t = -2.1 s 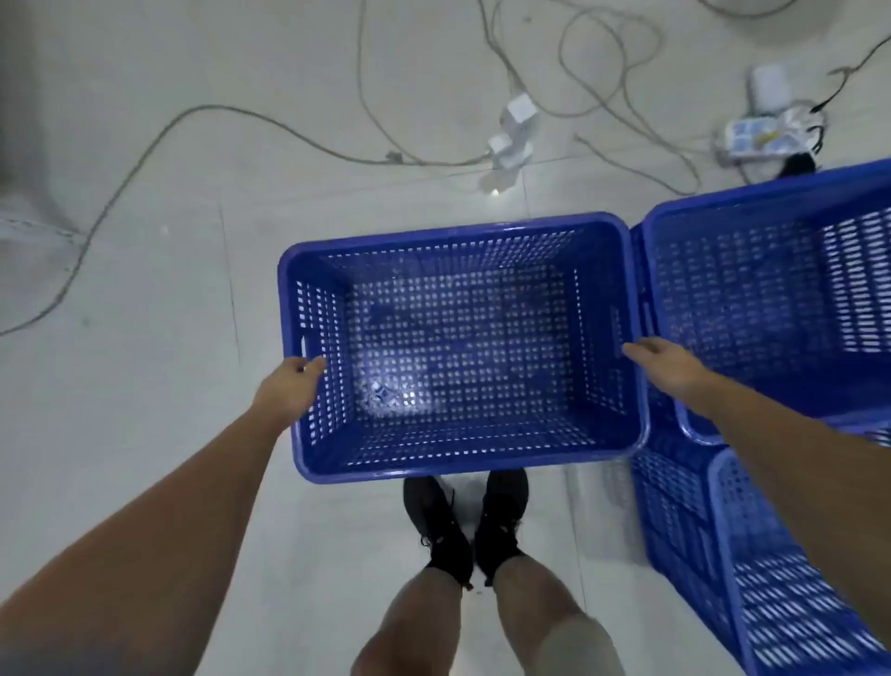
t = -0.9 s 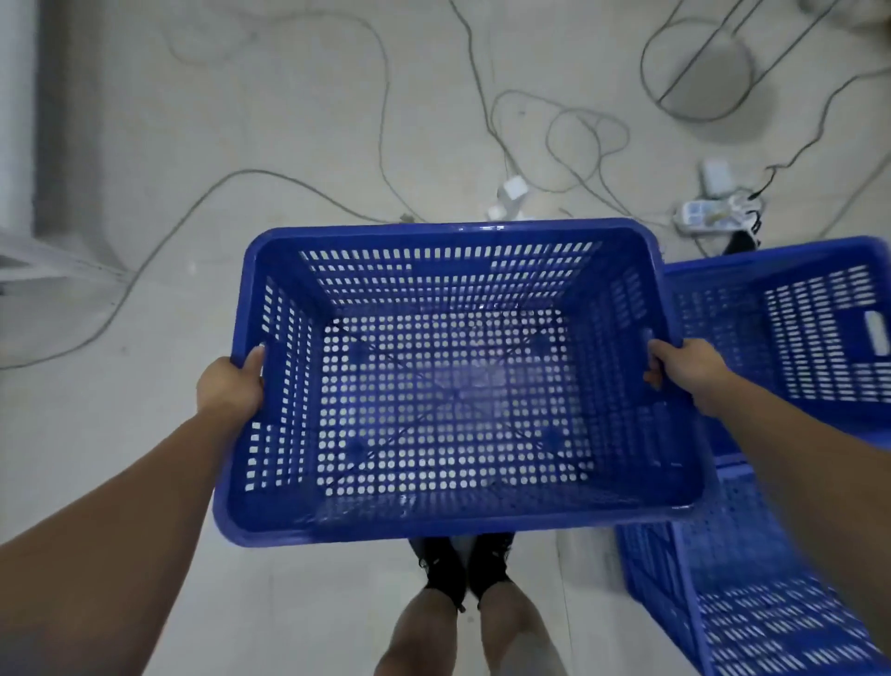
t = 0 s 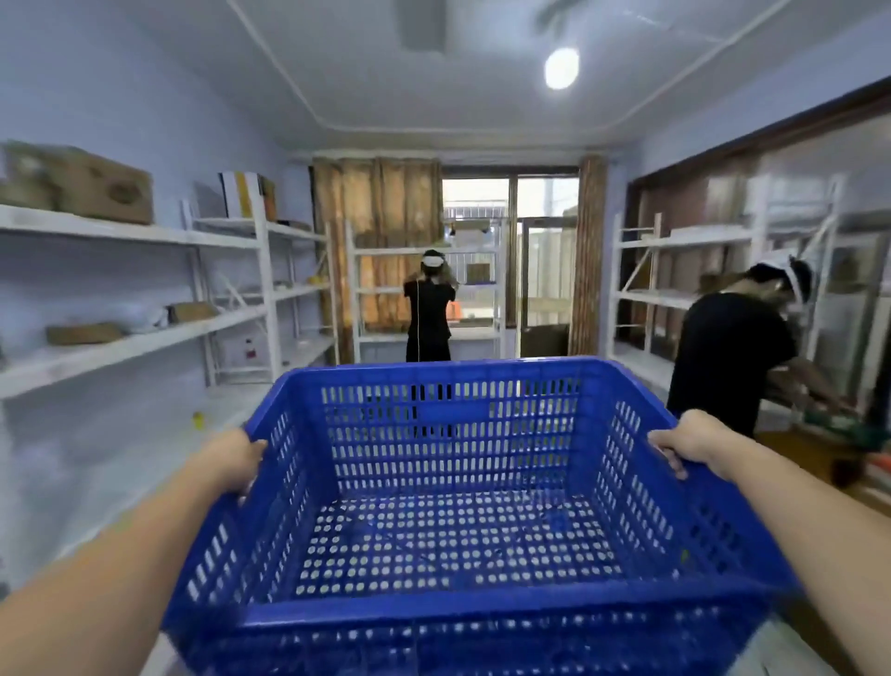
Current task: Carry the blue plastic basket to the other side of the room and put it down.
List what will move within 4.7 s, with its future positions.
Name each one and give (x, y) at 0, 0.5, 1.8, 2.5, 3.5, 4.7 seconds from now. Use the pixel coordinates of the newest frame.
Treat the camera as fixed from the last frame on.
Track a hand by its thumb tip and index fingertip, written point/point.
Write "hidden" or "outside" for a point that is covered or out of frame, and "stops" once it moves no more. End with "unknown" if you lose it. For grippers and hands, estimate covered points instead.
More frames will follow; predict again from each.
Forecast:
dark blue plastic basket: (466, 518) (401, 535) outside hidden outside outside
left hand: (259, 442)/(249, 463) (145, 480)/(132, 498) unknown
right hand: (658, 441)/(678, 461) (591, 438)/(600, 447) outside outside outside outside

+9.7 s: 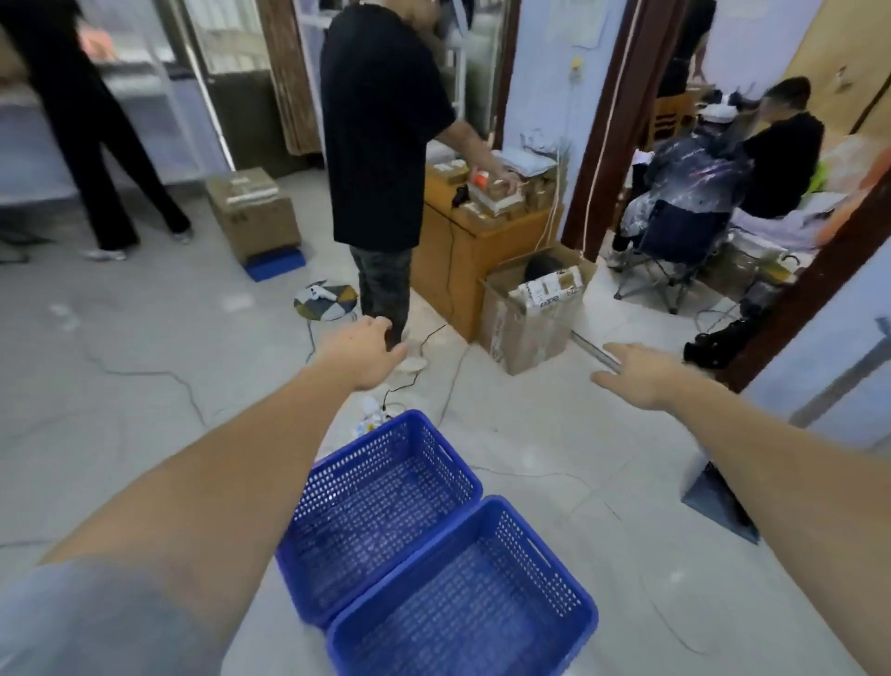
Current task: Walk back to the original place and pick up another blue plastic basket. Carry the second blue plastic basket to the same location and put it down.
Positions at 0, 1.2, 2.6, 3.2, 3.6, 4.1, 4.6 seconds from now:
lighter blue plastic basket: (466, 606) (471, 647) (429, 503) (342, 362) (184, 453) outside outside
left hand: (409, 342)/(387, 325) outside (205, 594)/(193, 599) outside unknown
right hand: (592, 369)/(607, 341) (533, 551)/(541, 534) (565, 362)/(587, 384) (568, 182)/(604, 209) (399, 217)/(437, 237) outside outside

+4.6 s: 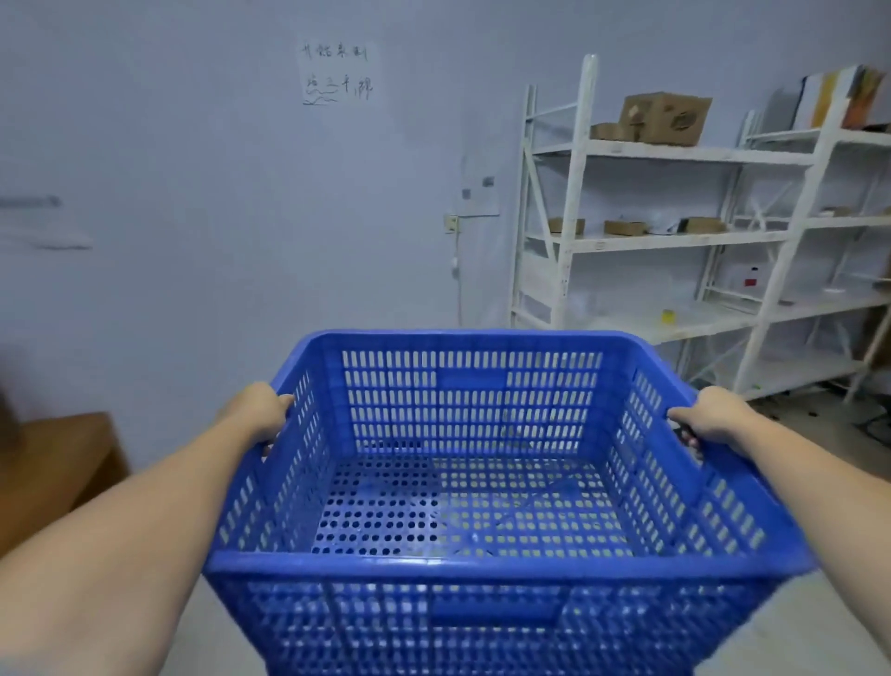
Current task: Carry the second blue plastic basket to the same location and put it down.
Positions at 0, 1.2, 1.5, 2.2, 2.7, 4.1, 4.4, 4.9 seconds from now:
lighter blue plastic basket: (487, 502) (393, 369) (376, 366) (373, 396) (372, 440) (367, 427) stops
left hand: (266, 421)/(279, 419) (267, 341)/(268, 349) (259, 341)/(262, 343) (290, 387)/(282, 389) (299, 436)/(290, 448) (299, 425)/(290, 435) stops
right hand: (678, 418)/(694, 439) (477, 324)/(483, 329) (455, 330)/(460, 337) (436, 370)/(441, 376) (430, 418)/(437, 425) (421, 405)/(429, 412) stops

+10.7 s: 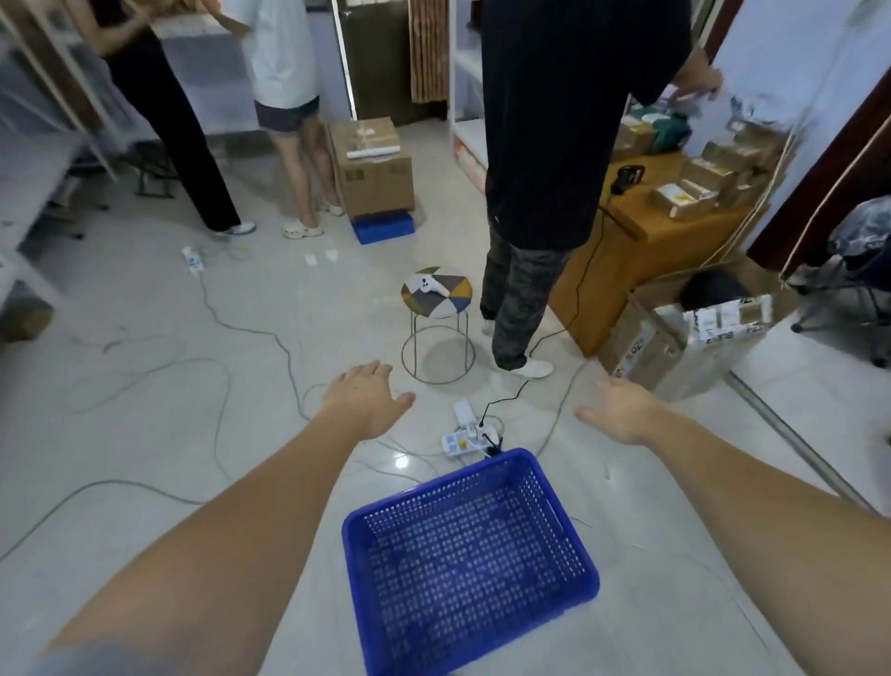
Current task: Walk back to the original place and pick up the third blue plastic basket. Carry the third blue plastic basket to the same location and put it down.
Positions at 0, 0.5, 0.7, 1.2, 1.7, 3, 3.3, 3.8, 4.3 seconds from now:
blue plastic basket: (466, 565) (466, 565) (466, 565) (466, 565) (468, 564) (475, 311) (482, 275) (403, 279) (90, 411)
left hand: (413, 389)/(386, 360) (393, 473)/(362, 468) (391, 515)/(368, 518) (367, 570)/(347, 581) (362, 589)/(364, 604) (164, 252)/(175, 270) (115, 181)/(122, 240) outside unknown
right hand: (577, 401)/(602, 381) (559, 453)/(569, 437) (553, 480)/(562, 467) (551, 515)/(562, 500) (551, 512)/(558, 517) (680, 164)/(708, 198) (711, 129)/(718, 149) (611, 111)/(636, 122) (353, 137)/(371, 152)

